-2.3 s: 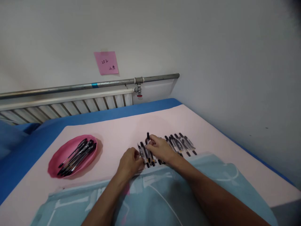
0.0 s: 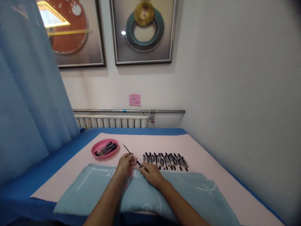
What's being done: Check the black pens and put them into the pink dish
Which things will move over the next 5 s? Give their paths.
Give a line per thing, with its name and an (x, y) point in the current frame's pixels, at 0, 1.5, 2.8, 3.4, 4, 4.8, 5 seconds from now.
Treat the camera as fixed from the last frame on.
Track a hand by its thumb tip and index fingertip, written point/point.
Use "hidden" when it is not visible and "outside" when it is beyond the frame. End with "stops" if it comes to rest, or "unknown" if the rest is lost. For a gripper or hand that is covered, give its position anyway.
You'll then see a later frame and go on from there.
clear pen with black grip: (143, 168) (142, 172) (153, 160) (152, 162) (143, 166) stops
thin black pen refill: (129, 151) (127, 158) hidden hidden hidden hidden hidden
left hand: (134, 154)/(132, 155) (131, 158)/(130, 159) (143, 161)/(143, 161) (140, 162)/(140, 163) (131, 156)/(131, 155) (137, 157)/(135, 156) (138, 157)/(137, 157)
right hand: (141, 169)/(140, 171) (140, 172)/(139, 173) (151, 157)/(150, 160) (149, 159)/(148, 161) (141, 167)/(142, 168) stops

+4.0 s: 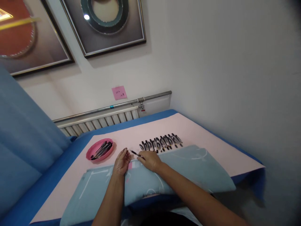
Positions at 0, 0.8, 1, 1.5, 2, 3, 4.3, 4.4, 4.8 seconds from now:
clear pen with black grip: (140, 156) (139, 156) (140, 156) (140, 156) (140, 156) (149, 146) (142, 156) (142, 156) (136, 151)
clear pen cap with black clip: (141, 147) (141, 147) (141, 147) (141, 147) (141, 147) (141, 149) (134, 149) (134, 150) (129, 146)
left hand: (127, 150)/(126, 149) (132, 149)/(131, 149) (133, 150)/(132, 149) (133, 150)/(133, 150) (133, 148)/(133, 152) (141, 149)/(141, 148) (134, 148)/(133, 149) stops
right hand: (138, 157)/(139, 158) (138, 157)/(141, 158) (138, 157)/(141, 158) (138, 157)/(141, 159) (137, 157)/(141, 159) (148, 144)/(147, 149) (140, 157)/(141, 158) (140, 157)/(142, 158) (140, 155)/(141, 154)

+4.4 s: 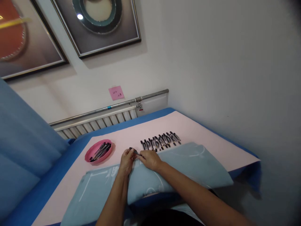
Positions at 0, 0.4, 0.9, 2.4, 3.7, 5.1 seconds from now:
clear pen with black grip: (141, 156) (135, 151) (131, 153) (105, 144) hidden hidden
clear pen cap with black clip: (133, 150) (126, 147) (118, 146) hidden hidden hidden
clear pen with black grip: (143, 147) (143, 147) (143, 147) (143, 147) (148, 138) (143, 150)
thin black pen refill: hidden hidden hidden hidden (142, 142) (129, 132)
left hand: (133, 148)/(132, 151) (132, 148)/(132, 151) (125, 146)/(125, 148) (117, 138)/(116, 140) (142, 139)/(142, 143) (132, 133)/(132, 133)
right hand: (139, 157)/(141, 158) (138, 155)/(139, 154) (138, 157)/(140, 158) (140, 159)/(140, 161) (144, 137)/(143, 136) (141, 146)/(142, 147)

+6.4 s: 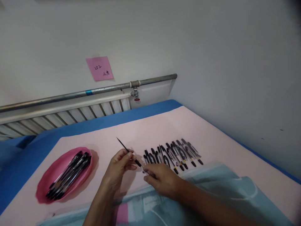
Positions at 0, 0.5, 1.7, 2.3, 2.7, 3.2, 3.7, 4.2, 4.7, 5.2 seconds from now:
clear pen with black grip: (145, 173) (155, 157) (155, 157) (154, 158) (149, 166) (149, 168) (149, 171) (147, 172) (146, 178) (146, 176)
left hand: (132, 152)/(132, 152) (146, 170)/(145, 172) (124, 157)/(124, 156) (143, 167)/(144, 167) (137, 158)/(137, 155) (132, 157)/(135, 153) (134, 161)/(135, 157) (135, 160)/(133, 162) (135, 160)/(135, 159) (135, 158)/(137, 160)
right hand: (147, 177)/(149, 179) (153, 159)/(154, 162) (152, 159)/(155, 163) (152, 161)/(154, 163) (150, 171)/(150, 172) (151, 173)/(146, 171) (152, 175)/(147, 173) (150, 176)/(147, 176) (144, 183)/(141, 183) (145, 181)/(146, 182)

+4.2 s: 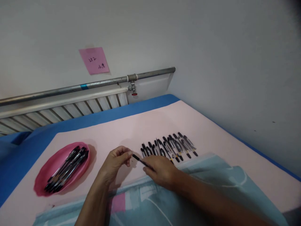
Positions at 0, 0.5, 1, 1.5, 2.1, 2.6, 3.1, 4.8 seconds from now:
clear pen with black grip: (144, 164) (143, 170) (143, 167) (145, 162) (151, 150) (142, 163) (141, 163) (62, 156)
clear pen cap with black clip: hidden hidden hidden hidden (141, 155) (124, 146) (125, 146) (52, 147)
left hand: (132, 152)/(131, 155) (132, 152)/(133, 152) (133, 151)/(134, 153) (133, 150)/(135, 148) (140, 157)/(140, 155) (126, 147)/(125, 147) (129, 148)/(127, 148) (62, 150)/(62, 151)
right hand: (147, 167)/(144, 168) (141, 174)/(138, 174) (142, 172)/(143, 173) (145, 166)/(146, 168) (148, 154)/(148, 156) (145, 169)/(147, 171) (144, 171)/(147, 173) (142, 163)/(139, 160)

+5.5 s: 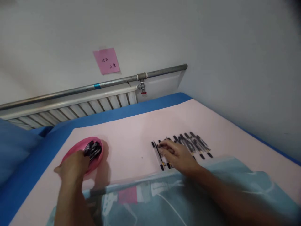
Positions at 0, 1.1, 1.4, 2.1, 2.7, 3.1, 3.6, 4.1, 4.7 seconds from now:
clear pen with black grip: (158, 156) (158, 156) (158, 156) (168, 136) (165, 144) (164, 154) (165, 156) (165, 156) (168, 151)
thin black pen refill: hidden hidden hidden (168, 153) (155, 143) (152, 131) (150, 132) (149, 132) (158, 131)
left hand: (92, 153)/(89, 158) (123, 145)/(122, 148) (159, 154)/(157, 156) (170, 145)/(165, 146) (157, 147)/(156, 150) (156, 132)/(153, 135) (155, 133)/(152, 135) (154, 134)/(151, 137) (162, 140)/(162, 142)
right hand: (161, 148)/(159, 149) (165, 126)/(162, 127) (169, 128)/(167, 129) (174, 132)/(177, 137) (174, 139)/(175, 143) (172, 151)/(173, 155) (171, 152)/(176, 156) (171, 151)/(175, 155) (173, 146)/(174, 150)

